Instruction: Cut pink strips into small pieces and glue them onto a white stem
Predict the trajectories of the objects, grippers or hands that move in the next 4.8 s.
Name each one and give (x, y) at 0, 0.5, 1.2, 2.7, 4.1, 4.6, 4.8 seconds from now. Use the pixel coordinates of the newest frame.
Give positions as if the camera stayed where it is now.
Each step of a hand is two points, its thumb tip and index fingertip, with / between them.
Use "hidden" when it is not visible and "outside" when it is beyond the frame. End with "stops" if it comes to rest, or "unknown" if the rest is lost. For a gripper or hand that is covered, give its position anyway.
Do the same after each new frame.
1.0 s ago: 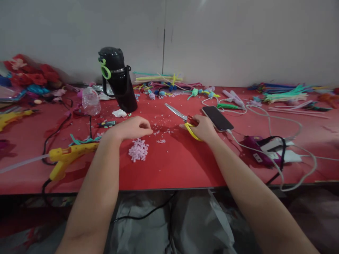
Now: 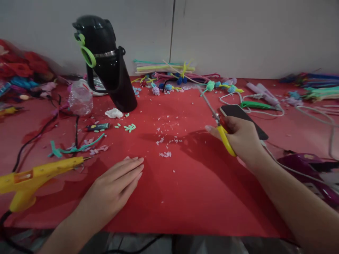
scissors with red and yellow handles: (218, 119) (223, 118) (207, 128) (181, 135) (177, 145) stops
yellow hot glue gun: (33, 179) (33, 179) (33, 179) (33, 179) hidden outside outside
teal pipe cleaner: (79, 148) (79, 148) (79, 148) (79, 148) (79, 148) (70, 154) (70, 123)
left hand: (150, 173)/(161, 163) (148, 175)/(166, 163) (150, 171)/(160, 163) (127, 150)/(138, 146) unknown
right hand: (217, 126)/(233, 129) (221, 128)/(234, 128) (215, 132)/(228, 134) (208, 134)/(212, 131) (114, 143)/(113, 142) (108, 139)/(106, 141) (101, 118)/(106, 122)

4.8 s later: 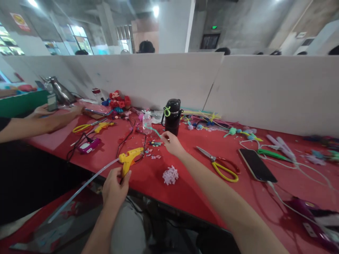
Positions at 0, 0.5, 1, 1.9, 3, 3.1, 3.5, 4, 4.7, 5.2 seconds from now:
yellow hot glue gun: (129, 157) (134, 154) (136, 152) (129, 162) (135, 149) (134, 149) (140, 148) stops
teal pipe cleaner: (157, 133) (175, 135) (140, 129) stops
left hand: (144, 167)/(139, 166) (150, 165)/(146, 163) (152, 165)/(145, 162) (141, 177)/(135, 176) (149, 161)/(141, 157) (148, 163)/(139, 157) (152, 175)/(150, 173) (161, 177)/(162, 174) (185, 147)/(185, 146) (180, 145)/(180, 145)
right hand: (175, 135)/(176, 137) (198, 144)/(202, 147) (197, 149)/(199, 147) (251, 174)/(249, 176) (238, 175)/(236, 176) (238, 175)/(236, 176) (234, 174)/(233, 175) (233, 175)/(232, 176) (216, 121)/(215, 117) (216, 114)/(216, 113)

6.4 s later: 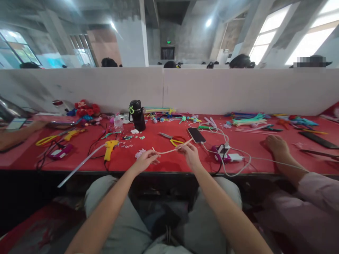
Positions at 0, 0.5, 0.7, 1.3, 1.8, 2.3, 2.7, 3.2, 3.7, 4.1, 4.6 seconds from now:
off-white pipe cleaner stem: (173, 150) (168, 155) (169, 151) (170, 154) (171, 149) (171, 150) (169, 154) (169, 151) (178, 143) (175, 144) (178, 142)
left hand: (175, 152)/(173, 152) (179, 148)/(180, 146) (178, 146)/(179, 146) (179, 143)/(169, 135) (180, 145)/(179, 143) (180, 147)/(178, 147) (171, 138)/(172, 139) (175, 142)/(174, 141) (182, 148)/(180, 155) (182, 149)/(183, 152) (182, 150)/(179, 155)
right hand: (194, 141)/(196, 144) (187, 150)/(188, 149) (185, 150)/(186, 147) (177, 151)/(180, 154) (182, 143)/(184, 147) (186, 140)/(187, 145) (185, 141)/(187, 149) (176, 149)/(178, 148) (181, 142)/(183, 144) (179, 144)/(181, 145) (181, 142)/(183, 145)

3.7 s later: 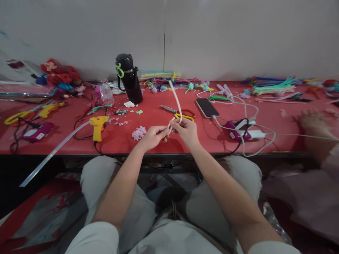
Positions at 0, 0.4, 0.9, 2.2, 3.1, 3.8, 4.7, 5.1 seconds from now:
left hand: (186, 128)/(182, 135) (186, 127)/(186, 132) (186, 129)/(181, 135) (184, 130)/(182, 137) (187, 132)/(183, 138) (182, 123)/(180, 126) (181, 122)/(176, 127) (179, 121)/(178, 124)
right hand: (185, 119)/(186, 121) (182, 121)/(184, 122) (185, 119)/(186, 122) (184, 123)/(187, 127) (186, 120)/(189, 123) (183, 125)/(184, 126) (180, 126)/(181, 125) (183, 123)/(184, 125)

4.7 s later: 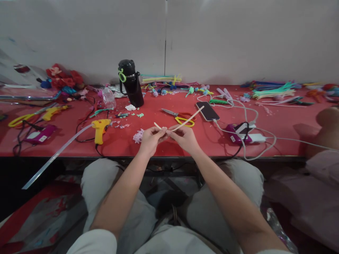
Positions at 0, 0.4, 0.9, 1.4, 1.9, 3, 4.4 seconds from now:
left hand: (183, 125)/(177, 130) (180, 124)/(179, 127) (183, 126)/(179, 131) (181, 126)/(177, 128) (184, 133)/(181, 137) (184, 135)/(184, 136) (183, 134)/(180, 138)
right hand: (181, 129)/(182, 128) (184, 127)/(185, 128) (181, 131)/(180, 132) (182, 131)/(181, 131) (182, 134)/(183, 135) (184, 132)/(185, 135) (184, 133)/(185, 133)

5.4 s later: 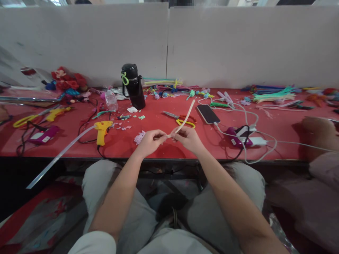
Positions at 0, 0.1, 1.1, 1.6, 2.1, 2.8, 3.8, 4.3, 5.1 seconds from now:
off-white pipe cleaner stem: (180, 128) (180, 128) (177, 125) (176, 125) (171, 126) (171, 127) (184, 132) (174, 130) (180, 136)
left hand: (183, 133)/(182, 136) (183, 134)/(182, 136) (183, 131)/(181, 134) (182, 132)/(182, 134) (184, 133)/(182, 137) (185, 134)/(182, 140) (181, 129)/(182, 133) (183, 141)/(182, 148) (179, 134)/(179, 140)
right hand: (185, 132)/(186, 132) (184, 132)/(185, 133) (185, 130)/(187, 136) (186, 130)/(189, 134) (185, 130)/(188, 134) (185, 130)/(187, 134) (185, 130)/(187, 133) (183, 135)/(189, 140) (181, 133)/(187, 137)

